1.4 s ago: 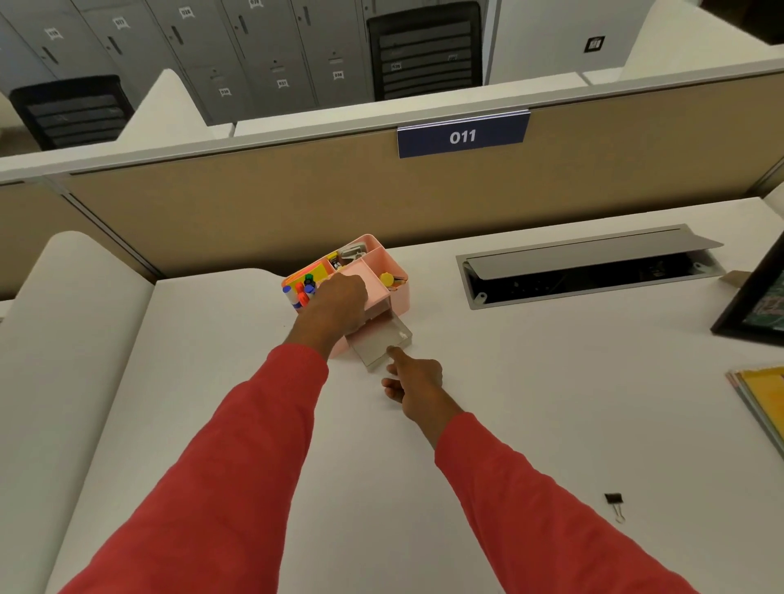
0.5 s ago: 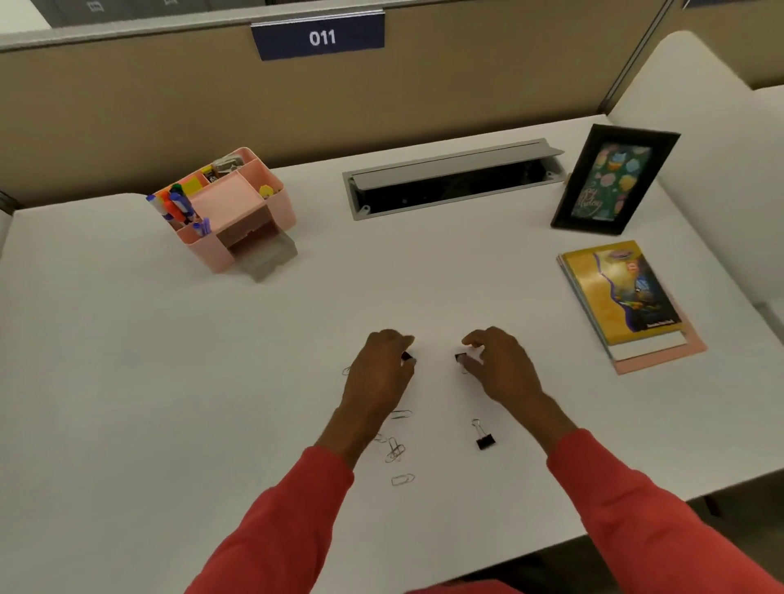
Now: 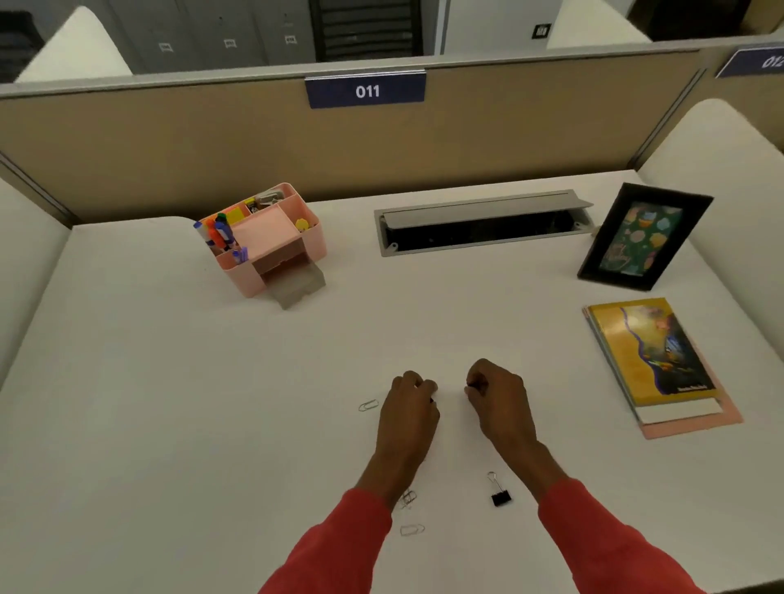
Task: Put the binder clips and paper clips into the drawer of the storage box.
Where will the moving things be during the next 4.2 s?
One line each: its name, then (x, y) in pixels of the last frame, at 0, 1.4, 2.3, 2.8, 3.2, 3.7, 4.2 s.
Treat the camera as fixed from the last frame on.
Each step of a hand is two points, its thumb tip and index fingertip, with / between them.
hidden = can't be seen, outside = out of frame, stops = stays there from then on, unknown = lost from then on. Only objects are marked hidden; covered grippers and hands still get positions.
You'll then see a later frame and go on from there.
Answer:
black binder clip: hidden (326, 359) (296, 310) (282, 288) stops
black binder clip: (475, 386) (295, 282) stops
black binder clip: (500, 496) (500, 496) (500, 496) (500, 496) (500, 496) (490, 471) (345, 308)
left hand: (424, 403)/(431, 392) (335, 360)/(317, 340) (307, 386)/(301, 368) (347, 386)/(343, 364) (448, 461)/(449, 432) (445, 459)/(446, 433) (347, 420)/(334, 390)
right hand: (474, 392)/(473, 392) (314, 340)/(309, 346) (274, 265)/(274, 267) (359, 292)/(351, 288) (483, 472)/(496, 451) (488, 487)/(489, 469) (343, 319)/(340, 306)

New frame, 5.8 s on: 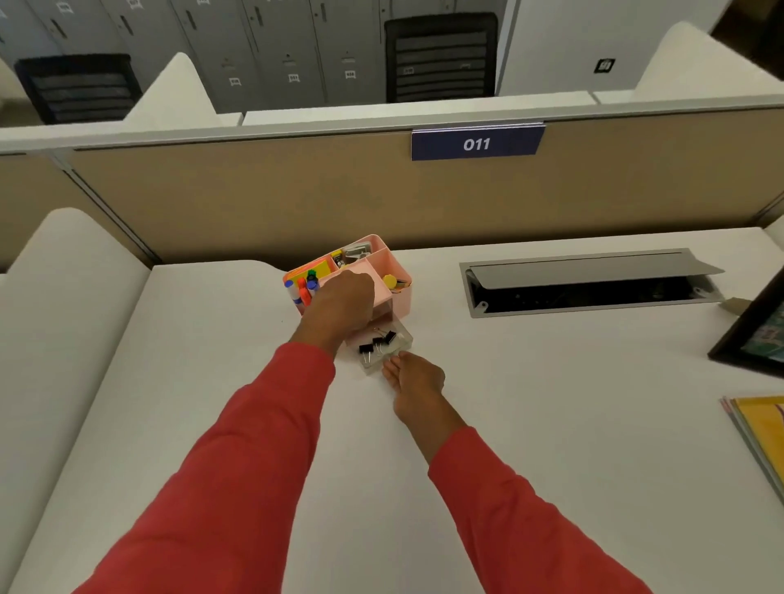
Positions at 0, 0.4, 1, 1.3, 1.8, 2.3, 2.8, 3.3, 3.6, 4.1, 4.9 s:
lower translucent drawer: (381, 344) (372, 336) (369, 330) (367, 330) hidden hidden hidden hidden hidden hidden hidden
upper translucent drawer: (377, 314) (377, 314) (377, 314) (367, 319) (373, 323) (380, 332) stops
silver paper clip: (528, 582) (528, 582) (528, 582) (528, 582) (528, 582) (528, 582) (528, 582) (521, 578) (519, 538) hidden hidden
silver paper clip: outside outside outside outside outside outside outside outside outside (476, 588) (443, 497)
right hand: (399, 360)/(393, 356) (387, 349)/(381, 344) (372, 328)/(369, 327) (369, 308)/(363, 323) (372, 323)/(374, 341) (381, 338)/(382, 355) (506, 506)/(501, 500) (540, 588)/(527, 580) (512, 542)/(504, 547) (372, 323)/(369, 315) (445, 475)/(433, 475)

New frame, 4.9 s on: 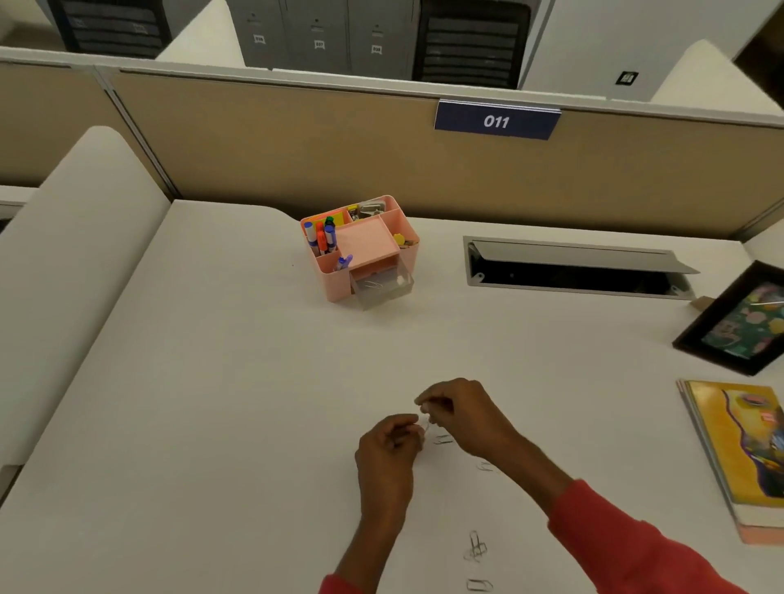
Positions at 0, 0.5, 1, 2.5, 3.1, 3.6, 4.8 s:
silver paper clip: (443, 438) (443, 438) (443, 438) (430, 379) hidden hidden hidden
silver paper clip: (425, 423) (411, 337) hidden hidden hidden hidden hidden
left hand: (418, 433)/(421, 420) (416, 414)/(411, 405) (423, 444)/(419, 427) (440, 475)/(417, 416) (456, 544)/(425, 460) (437, 480)/(418, 423) (444, 503)/(419, 432)
right hand: (429, 404)/(418, 404) (424, 335)/(415, 335) (376, 268)/(379, 261) (429, 379)/(424, 380) (371, 260)/(373, 257) (465, 417)/(458, 408) (389, 266)/(386, 265)

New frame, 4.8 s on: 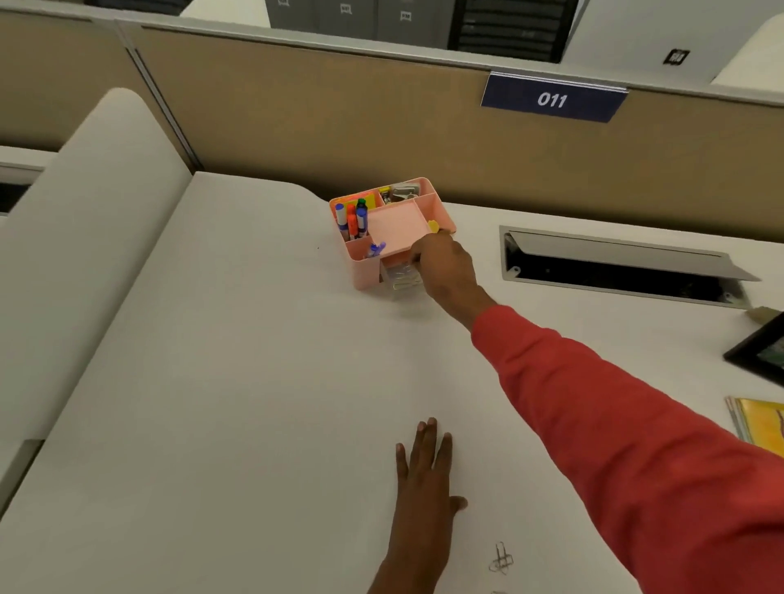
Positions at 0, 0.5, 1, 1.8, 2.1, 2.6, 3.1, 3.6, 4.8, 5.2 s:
small bunch of paper clips: (501, 558) (501, 558) (501, 558) (502, 493) (485, 421) hidden hidden hidden hidden hidden
silver paper clip: outside outside outside outside outside outside outside (507, 479) hidden hidden
left hand: (469, 510)/(446, 434) (459, 490)/(446, 427) (476, 562)/(473, 501) (474, 555)/(470, 500) (457, 528)/(442, 449) (450, 527)/(437, 443) (449, 529)/(439, 446) (454, 531)/(440, 448) (447, 501)/(448, 469) (425, 372)/(419, 325)
right hand: (424, 256)/(420, 255) (448, 276)/(442, 278) outside/(500, 533) (498, 526)/(497, 532) (489, 429)/(490, 429) (422, 262)/(420, 260) (462, 337)/(459, 336) (517, 493)/(506, 472) (415, 254)/(415, 250) (463, 268)/(458, 256)

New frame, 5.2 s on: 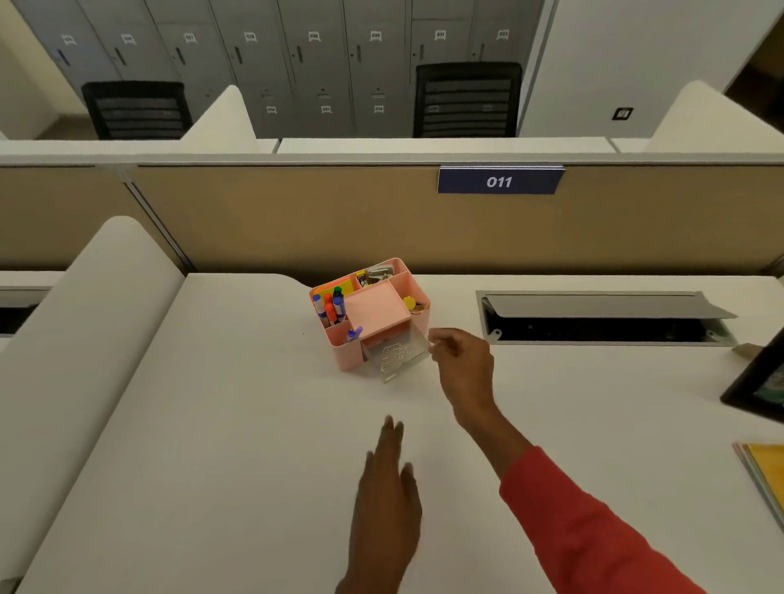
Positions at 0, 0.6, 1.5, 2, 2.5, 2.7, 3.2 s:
pink desk organizer box: (371, 312) (371, 312) (371, 312) (371, 312) (369, 314) (370, 313) (406, 312)
upper translucent drawer: (397, 354) (398, 350) (390, 338) (398, 328) (386, 335) (386, 334) (410, 337)
left hand: (410, 458)/(398, 409) (397, 310)/(391, 308) (403, 299)/(389, 291) (365, 294)/(359, 277) (327, 341)/(333, 348) (330, 342)/(335, 343) (354, 320)/(357, 328)
right hand: (437, 344)/(431, 333) (421, 374)/(415, 370) (398, 341)/(390, 339) (453, 311)/(443, 312) (425, 290)/(418, 304) (424, 295)/(416, 302) (460, 307)/(452, 316)

